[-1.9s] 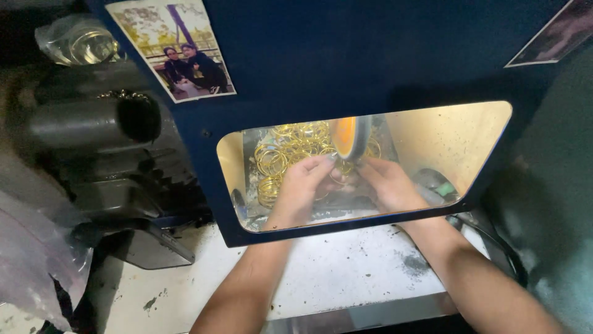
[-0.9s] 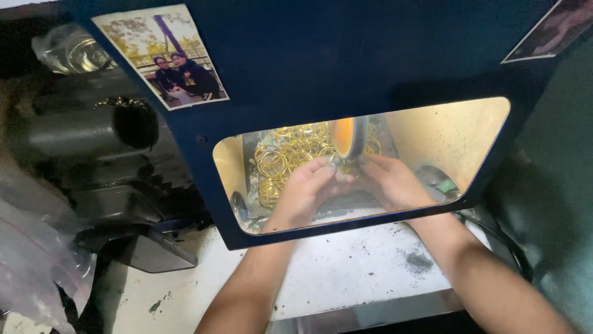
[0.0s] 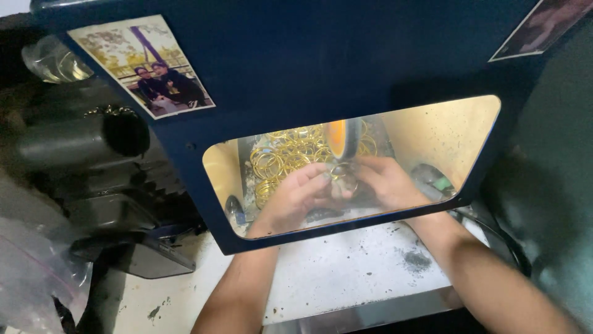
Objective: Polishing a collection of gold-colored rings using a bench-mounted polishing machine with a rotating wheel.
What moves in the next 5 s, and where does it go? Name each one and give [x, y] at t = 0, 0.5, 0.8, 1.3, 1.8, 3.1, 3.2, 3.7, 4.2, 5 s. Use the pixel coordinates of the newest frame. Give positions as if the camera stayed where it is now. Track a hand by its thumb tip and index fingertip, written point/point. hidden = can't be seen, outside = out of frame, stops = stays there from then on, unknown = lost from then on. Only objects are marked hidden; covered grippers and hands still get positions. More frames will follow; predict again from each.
left hand: [332, 176]/[339, 170] [327, 166]/[330, 162] [331, 171]/[337, 165] [339, 178]/[337, 171] [328, 160]/[330, 157] [333, 177]/[333, 169] [334, 175]/[333, 169] [321, 159]/[323, 156] [336, 165]/[337, 164] [337, 169]/[339, 172]
right hand: [351, 165]/[343, 163] [348, 164]/[342, 156] [347, 168]/[343, 159] [356, 176]/[347, 163] [348, 163]/[347, 156] [360, 174]/[350, 168] [361, 176]/[354, 172] [342, 172]/[338, 166] [341, 185]/[337, 173] [344, 190]/[343, 176]

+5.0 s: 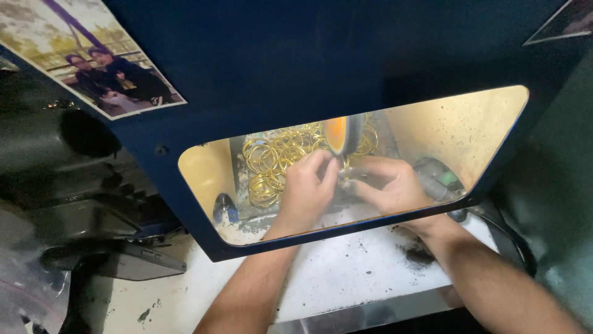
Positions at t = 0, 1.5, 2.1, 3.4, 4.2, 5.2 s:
gold ring: [345, 170] [343, 169] [346, 214] hidden hidden [318, 212]
green polishing compound bar: [448, 177] [448, 177] [448, 177] [448, 177] hidden [338, 178]
left hand: [336, 161]/[337, 164] [335, 172]/[337, 181] [339, 217]/[341, 207] [342, 247]/[333, 234] [337, 239]/[329, 229] [331, 224]/[326, 218]
right hand: [343, 184]/[341, 169] [341, 176]/[340, 164] [363, 234]/[363, 241] [365, 194]/[358, 180] [445, 177]/[460, 175] [335, 160]/[328, 171]

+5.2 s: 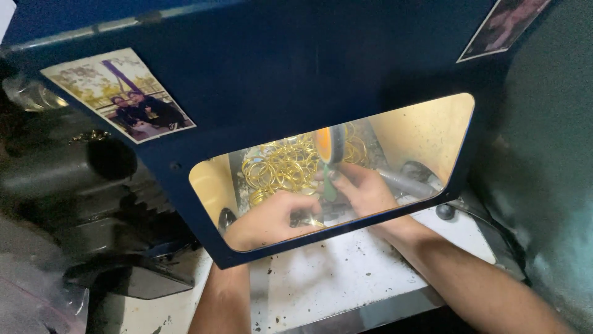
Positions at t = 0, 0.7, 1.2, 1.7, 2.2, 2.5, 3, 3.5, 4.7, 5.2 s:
gold ring: [313, 219] [315, 202] [322, 190] [334, 173] [330, 171] [334, 173] [331, 171] [330, 174] [324, 172] [333, 173]
green polishing compound bar: [328, 185] [355, 235] stops
left hand: [326, 228]/[321, 224] [319, 205]/[322, 202] [321, 195]/[323, 189] [326, 174]/[323, 169] [318, 175]/[316, 167] [324, 181]/[324, 173] [319, 171]/[320, 163] [317, 177]/[319, 165] [309, 170]/[314, 162] [320, 173]/[324, 168]
right hand: [325, 169]/[320, 180] [346, 241]/[343, 224] [335, 192]/[325, 183] [346, 173]/[342, 163] [336, 176]/[333, 165] [348, 180]/[339, 162] [347, 172]/[341, 159] [350, 174]/[346, 167] [336, 171]/[331, 165] [352, 173]/[340, 162]

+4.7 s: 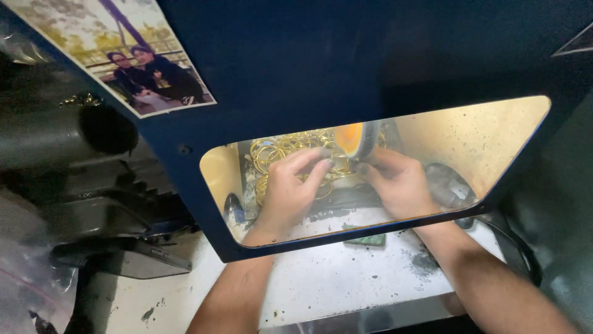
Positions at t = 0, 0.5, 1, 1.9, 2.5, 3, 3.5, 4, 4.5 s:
gold ring: [343, 165] [352, 166] [342, 163] [356, 172] [350, 165] [352, 177] [354, 182] [355, 173] [350, 169]
left hand: [327, 162]/[334, 153] [338, 166]/[343, 161] [327, 160]/[333, 154] [346, 175]/[345, 167] [336, 163]/[338, 159] [337, 181]/[340, 172] [345, 192]/[345, 178] [346, 182]/[346, 172] [339, 167]/[344, 163]
right hand: [355, 164]/[350, 158] [371, 168]/[360, 156] [359, 165]/[351, 156] [370, 173]/[363, 161] [365, 165]/[359, 153] [366, 180]/[357, 175] [369, 177]/[362, 175] [368, 172]/[357, 160] [361, 167]/[352, 158]

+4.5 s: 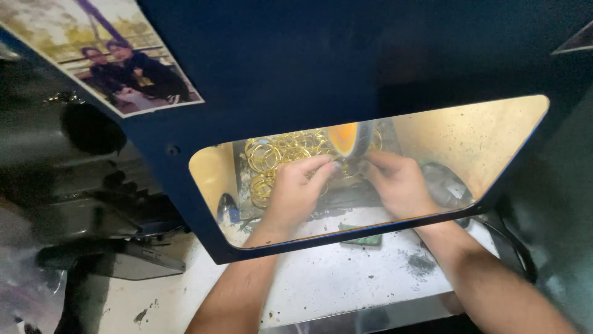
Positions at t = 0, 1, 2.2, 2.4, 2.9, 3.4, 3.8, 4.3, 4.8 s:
gold ring: [348, 169] [350, 167] [342, 223] [342, 229] [342, 231] [355, 179] [352, 175] stops
left hand: [337, 167]/[342, 162] [335, 168]/[336, 160] [339, 224]/[344, 213] [337, 224]/[345, 213] [343, 225]/[347, 213] [351, 172]/[344, 167] [347, 167]/[346, 165] [344, 167]/[344, 166] [344, 170]/[343, 171]
right hand: [359, 166]/[350, 157] [367, 167]/[356, 154] [355, 253]/[361, 256] [354, 257]/[360, 256] [348, 254]/[353, 257] [355, 202]/[353, 198] [348, 190]/[344, 184] [346, 185]/[344, 174] [347, 182]/[344, 175]

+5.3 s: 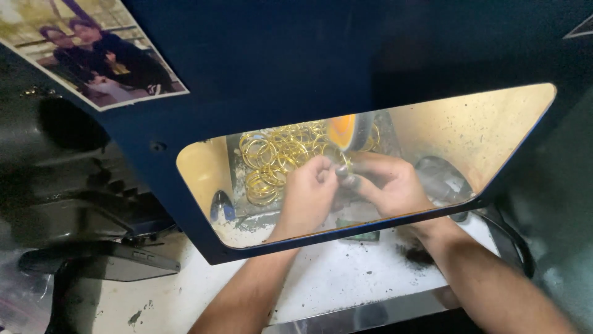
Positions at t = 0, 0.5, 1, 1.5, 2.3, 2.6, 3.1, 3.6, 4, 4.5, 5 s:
gold ring: [346, 167] [349, 170] [349, 169] [351, 166] [351, 169] [344, 168] [347, 170] [350, 202] [345, 224] [342, 229] [351, 192]
left hand: [336, 169]/[340, 174] [339, 173]/[342, 180] [343, 180]/[345, 191] [343, 180]/[346, 189] [340, 181]/[349, 192] [340, 176]/[347, 188] [341, 179]/[350, 190] [344, 205]/[343, 193] [340, 228]/[344, 226] [339, 226]/[336, 226] [344, 199]/[344, 194]
right hand: [342, 178]/[337, 170] [342, 179]/[338, 170] [348, 175]/[344, 170] [346, 174]/[343, 170] [347, 179]/[341, 174] [342, 171]/[339, 165] [347, 172]/[345, 172] [359, 220]/[362, 220] [359, 246]/[370, 250] [362, 252]/[369, 252] [367, 191]/[358, 192]

